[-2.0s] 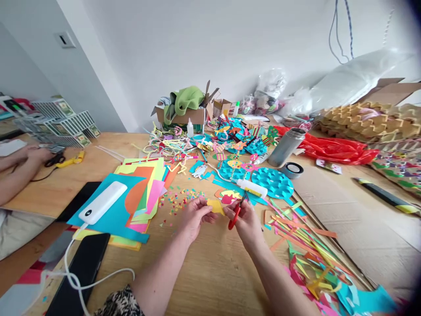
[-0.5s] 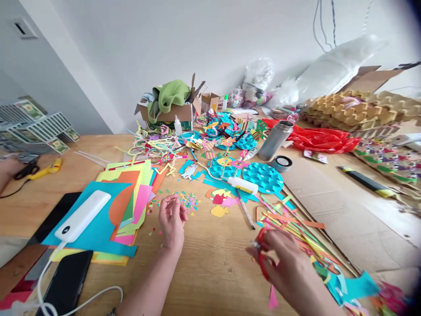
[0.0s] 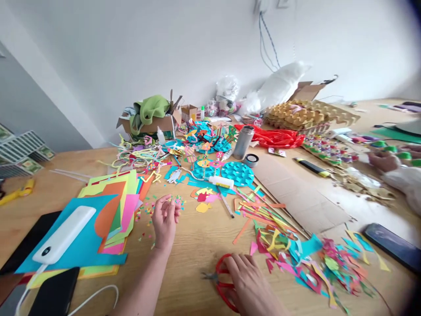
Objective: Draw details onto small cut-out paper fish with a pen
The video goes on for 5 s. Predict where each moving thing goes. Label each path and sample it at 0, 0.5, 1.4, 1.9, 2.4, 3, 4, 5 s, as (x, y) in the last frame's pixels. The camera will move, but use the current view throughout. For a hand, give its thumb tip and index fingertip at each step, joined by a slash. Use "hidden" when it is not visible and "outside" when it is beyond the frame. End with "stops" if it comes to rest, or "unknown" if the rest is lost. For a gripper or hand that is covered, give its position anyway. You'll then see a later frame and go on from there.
red-handled scissors: (222, 280) (213, 280) (222, 283) stops
large blue paper offcut: (308, 247) (308, 247) (308, 247) (308, 247) (316, 247) (327, 248) (336, 257) (283, 194)
pile of colourful paper scraps: (306, 259) (306, 259) (325, 262) (299, 265) (298, 265) (312, 267) (312, 267) (340, 268)
left hand: (175, 200)/(172, 197) (181, 203)/(176, 198) (188, 209)/(182, 202) (190, 212)/(184, 205) (192, 214)/(185, 207) (193, 215)/(187, 208) stops
right hand: (231, 281)/(225, 275) (224, 288)/(222, 288) (274, 277)/(275, 252) (321, 243)/(308, 232) (318, 247)/(307, 244) (342, 242)/(336, 251) (346, 231)/(333, 238) (271, 269)/(262, 243)

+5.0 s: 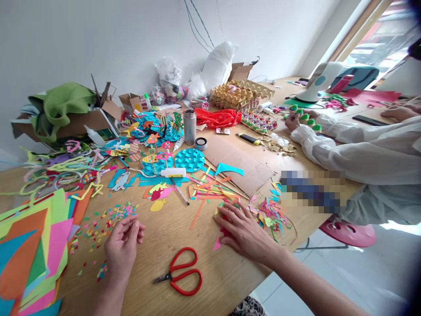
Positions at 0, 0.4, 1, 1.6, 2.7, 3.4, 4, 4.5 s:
pile of colourful paper scraps: (263, 217) (277, 212) (281, 218) (277, 217) (274, 211) (235, 215) stops
left hand: (140, 222)/(137, 218) (141, 221)/(137, 218) (141, 221)/(138, 217) (142, 221)/(139, 218) (141, 220)/(140, 219) (141, 223)/(142, 220) (141, 222)/(142, 220) (129, 222)/(127, 216)
right hand: (221, 239)/(213, 219) (245, 228)/(239, 216) (232, 248)/(224, 223) (235, 253)/(227, 223) (246, 232)/(240, 214) (197, 200)/(198, 204) (205, 200)/(206, 206) (233, 207)/(229, 207)

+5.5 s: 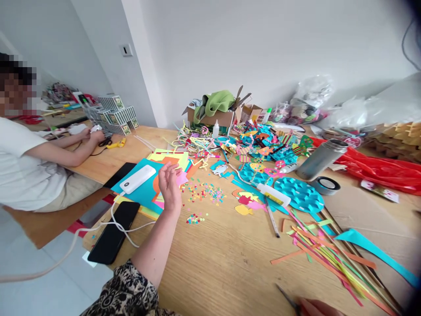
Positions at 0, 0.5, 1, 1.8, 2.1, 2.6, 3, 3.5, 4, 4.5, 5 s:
left hand: (172, 169)/(172, 164) (187, 181)/(187, 180) (181, 189)/(185, 186) (175, 197)/(179, 187) (173, 195)/(177, 184) (173, 198)/(178, 182) (170, 193)/(174, 177) (168, 191)/(175, 177) (173, 195)/(175, 190) stops

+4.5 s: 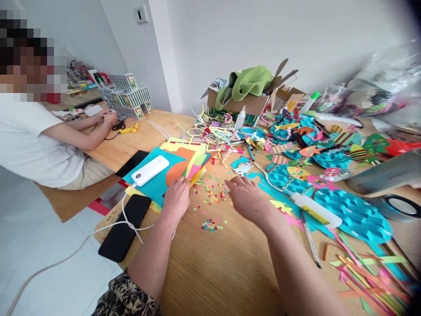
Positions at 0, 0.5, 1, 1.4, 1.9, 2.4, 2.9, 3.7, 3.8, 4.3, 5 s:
right hand: (232, 192)/(226, 186) (192, 223)/(202, 201) (200, 214)/(210, 196) (193, 221)/(200, 200) (199, 219)/(204, 200) (209, 204)/(215, 192) (215, 209)/(217, 198) (231, 211)/(221, 198) (232, 210)/(223, 199) (231, 207)/(224, 197) (225, 210)/(213, 197)

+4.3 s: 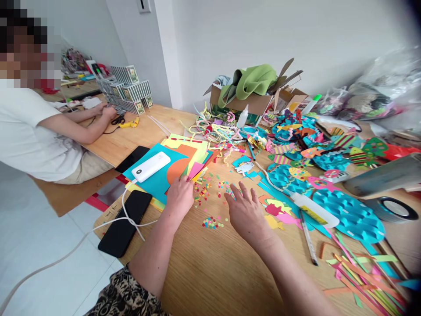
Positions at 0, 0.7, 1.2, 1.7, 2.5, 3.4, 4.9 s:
right hand: (232, 205)/(224, 196) (226, 208)/(214, 195) (219, 206)/(211, 197) (229, 208)/(216, 196) (218, 211)/(206, 200) (232, 212)/(219, 202) (228, 214)/(212, 204)

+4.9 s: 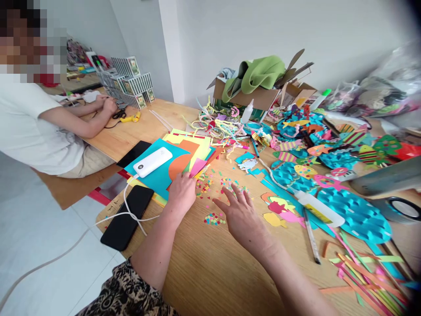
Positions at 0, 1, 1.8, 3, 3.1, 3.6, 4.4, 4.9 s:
left hand: (191, 187)/(195, 181) (192, 187)/(195, 182) (193, 188)/(197, 185) (200, 187)/(209, 182) stops
right hand: (230, 211)/(214, 200) (225, 206)/(213, 197) (243, 216)/(226, 205) (238, 207)/(224, 197) (238, 208)/(224, 199) (232, 204)/(220, 194) (230, 194)/(221, 186) (230, 193)/(220, 183)

